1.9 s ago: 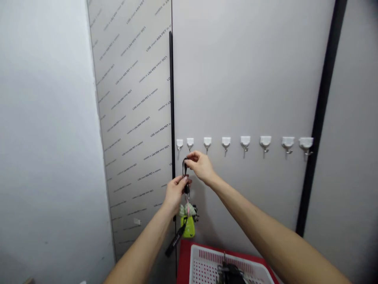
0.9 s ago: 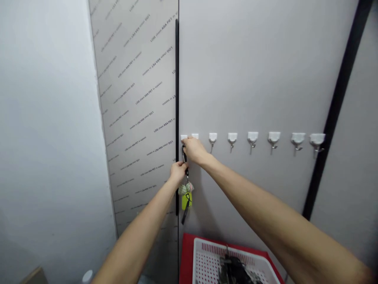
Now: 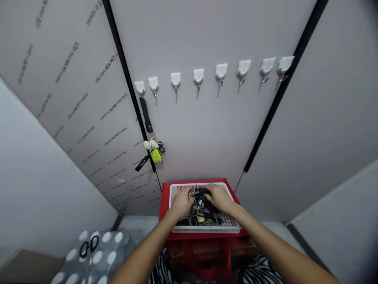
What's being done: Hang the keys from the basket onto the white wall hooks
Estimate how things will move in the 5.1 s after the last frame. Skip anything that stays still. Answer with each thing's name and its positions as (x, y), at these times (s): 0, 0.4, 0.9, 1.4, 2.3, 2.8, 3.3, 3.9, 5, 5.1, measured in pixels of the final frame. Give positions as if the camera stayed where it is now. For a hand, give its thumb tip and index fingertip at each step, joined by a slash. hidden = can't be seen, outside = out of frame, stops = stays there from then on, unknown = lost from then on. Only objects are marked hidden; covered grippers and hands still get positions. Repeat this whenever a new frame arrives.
keys on silver metal clip: hidden hidden hidden hidden (189, 197) (190, 192) (179, 166) (161, 116) stops
left hand: (193, 198)/(195, 190) (199, 202)/(197, 193) (205, 193)/(204, 191) unknown
right hand: (207, 195)/(202, 189) (207, 201)/(202, 194) (214, 202)/(210, 194) (213, 203)/(209, 196) (194, 194)/(190, 192) (192, 187)/(190, 187) (177, 158)/(178, 164) (153, 101)/(153, 108) (211, 202)/(207, 197) (212, 203)/(208, 196)

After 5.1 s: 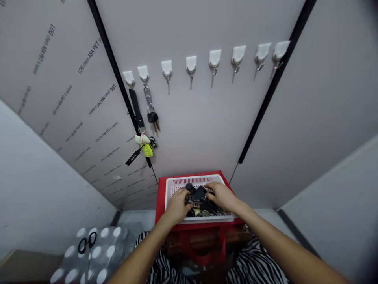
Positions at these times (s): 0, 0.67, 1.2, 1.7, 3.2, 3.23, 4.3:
black fob with braided strap: (198, 194) (195, 196) (195, 181) (188, 184) (166, 116) (165, 116) (172, 118)
left hand: (191, 206)/(192, 195) (186, 205)/(190, 196) (186, 192)/(187, 188) (170, 171)/(172, 170) (170, 104)/(172, 104) (170, 105)/(172, 104) (188, 200)/(190, 197)
right hand: (207, 194)/(202, 188) (200, 201)/(199, 192) (203, 175)/(208, 172) (199, 182)/(203, 179) (166, 84)/(168, 88) (167, 84)/(169, 88) (207, 193)/(202, 189)

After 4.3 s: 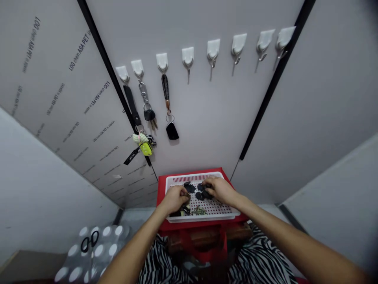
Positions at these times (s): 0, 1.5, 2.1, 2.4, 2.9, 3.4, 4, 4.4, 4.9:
keys with brass motorcycle charm: (195, 211) (191, 185) (192, 98) (188, 94) (188, 101) stops
bunch of black-headed keys: hidden hidden hidden hidden hidden hidden (206, 191) (204, 186) (202, 164)
left hand: (188, 199)/(190, 196) (191, 176)/(192, 176) (187, 75)/(188, 80) (184, 74)/(184, 75) (186, 147)/(188, 143) (191, 194)/(194, 187) (187, 195)/(190, 190) (200, 184)/(200, 175) (205, 165)/(208, 161)
right hand: (207, 191)/(202, 188) (194, 171)/(194, 177) (196, 67)/(195, 72) (192, 66)/(189, 68) (211, 134)/(205, 129) (211, 190)/(209, 188) (208, 186)/(208, 189) (206, 175)/(206, 180) (205, 153)/(205, 158)

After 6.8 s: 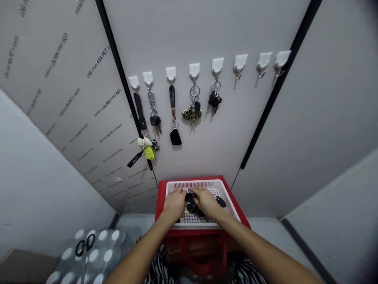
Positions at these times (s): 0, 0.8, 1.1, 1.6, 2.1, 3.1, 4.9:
black car keys on ring: (192, 204) (195, 201) (207, 183) (237, 88) (234, 93) stops
pair of black keys on ring: (192, 198) (192, 198) (192, 198) (192, 198) (192, 198) (191, 197) (257, 90)
left hand: (183, 200)/(187, 196) (186, 192)/(189, 188) (210, 178)/(213, 175) (242, 95)/(234, 88) unknown
right hand: (196, 199)/(188, 190) (199, 196)/(197, 200) (207, 171)/(206, 174) (248, 74)/(245, 78) (244, 80)/(239, 80) (195, 195)/(190, 196) (268, 77)/(264, 76)

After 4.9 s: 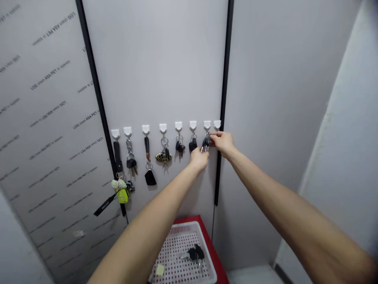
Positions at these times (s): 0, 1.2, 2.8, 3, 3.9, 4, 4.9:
bunch of black and silver keys: (196, 254) (192, 244) (224, 157) (222, 144) (224, 138) (221, 137) (218, 141)
left hand: (208, 152)/(206, 148) (196, 254)/(193, 241) (225, 158)/(229, 160) (226, 147)/(228, 148) unknown
right hand: (210, 135)/(208, 135) (200, 244)/(194, 240) (226, 145)/(222, 146) (227, 133)/(223, 135) (225, 137)/(228, 135) (222, 137)/(228, 135) (208, 213)/(205, 206)

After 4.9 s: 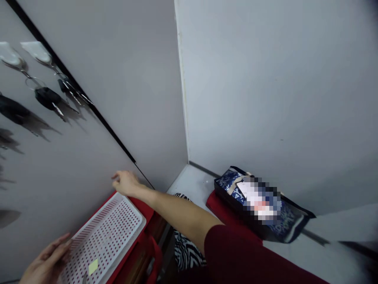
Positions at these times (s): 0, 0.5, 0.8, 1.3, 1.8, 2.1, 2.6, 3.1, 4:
black fob with braided strap: outside outside outside outside outside outside outside (67, 266) outside
left hand: (73, 247)/(71, 238) outside unknown

